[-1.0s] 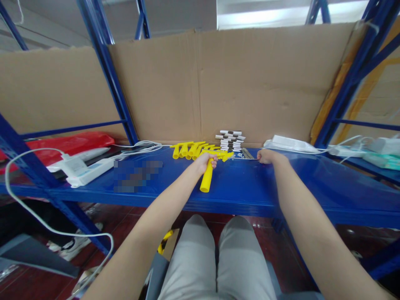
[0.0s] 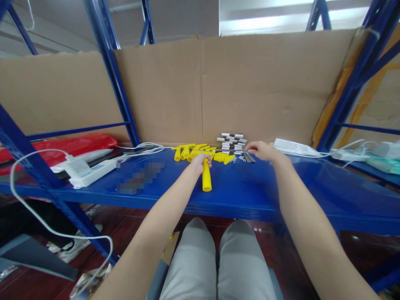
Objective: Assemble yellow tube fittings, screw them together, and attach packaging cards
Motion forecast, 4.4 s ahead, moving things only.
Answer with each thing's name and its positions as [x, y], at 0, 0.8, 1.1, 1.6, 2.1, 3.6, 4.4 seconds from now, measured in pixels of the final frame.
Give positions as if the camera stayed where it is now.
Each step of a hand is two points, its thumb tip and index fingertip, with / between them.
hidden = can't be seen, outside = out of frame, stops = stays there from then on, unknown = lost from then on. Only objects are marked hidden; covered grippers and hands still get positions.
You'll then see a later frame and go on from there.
yellow tube handle with flat head: [206, 173] [207, 174] [207, 174] [207, 174] hidden [193, 146] [187, 149]
red-handled screwdriver: [248, 151] [246, 152] [246, 152] [246, 152] [246, 152] [231, 146] [227, 141]
right hand: [248, 150]/[244, 151] [247, 153]/[243, 153] [247, 152]/[243, 152] [246, 152]/[243, 153] [245, 153]/[242, 154] [239, 153]/[235, 149] [237, 148]/[237, 140]

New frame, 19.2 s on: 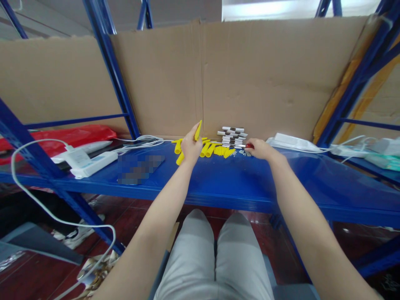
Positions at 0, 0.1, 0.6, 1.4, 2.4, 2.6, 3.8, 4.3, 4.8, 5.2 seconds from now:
yellow tube handle with flat head: [191, 143] [192, 144] [193, 145] [203, 151] [205, 155] stops
red-handled screwdriver: [239, 146] [244, 155] stops
left hand: [197, 136]/[200, 123] [198, 137]/[201, 123] [201, 139]/[205, 125] [212, 129]/[209, 125] [216, 157]/[223, 152] [215, 157]/[223, 152] [217, 159]/[225, 154] [217, 159]/[223, 153] stops
right hand: [245, 149]/[244, 149] [248, 158]/[247, 159] [248, 161]/[248, 162] [244, 162]/[245, 159] [239, 154]/[237, 157] [237, 153]/[235, 156] [235, 156]/[235, 158] [230, 150]/[230, 152] [226, 155]/[223, 157] [230, 155]/[221, 158]

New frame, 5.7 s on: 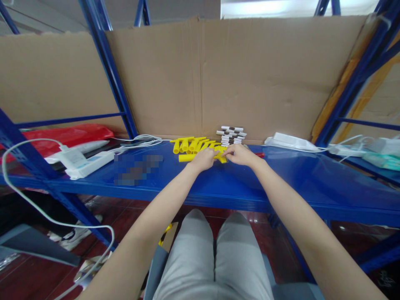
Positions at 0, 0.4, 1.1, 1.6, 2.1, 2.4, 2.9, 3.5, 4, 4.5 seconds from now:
yellow tube handle with flat head: [203, 157] [203, 158] [202, 157] [205, 159] [214, 158] [214, 159] [214, 159] [206, 151] [206, 153] [207, 155]
left hand: [215, 159]/[219, 153] [214, 158]/[218, 154] [214, 158]/[217, 154] [216, 158]/[220, 152] [219, 160]/[229, 149] [219, 161]/[230, 153] [219, 160]/[230, 153] [215, 143]/[217, 129] [217, 143]/[211, 131] [218, 145]/[213, 131]
right hand: [229, 155]/[219, 158] [228, 156]/[219, 159] [225, 158]/[224, 164] [224, 150]/[222, 147] [227, 151]/[226, 146] [228, 152]/[226, 147] [228, 152]/[226, 147] [251, 148]/[247, 147] [250, 153]/[247, 155] [245, 155]/[242, 154]

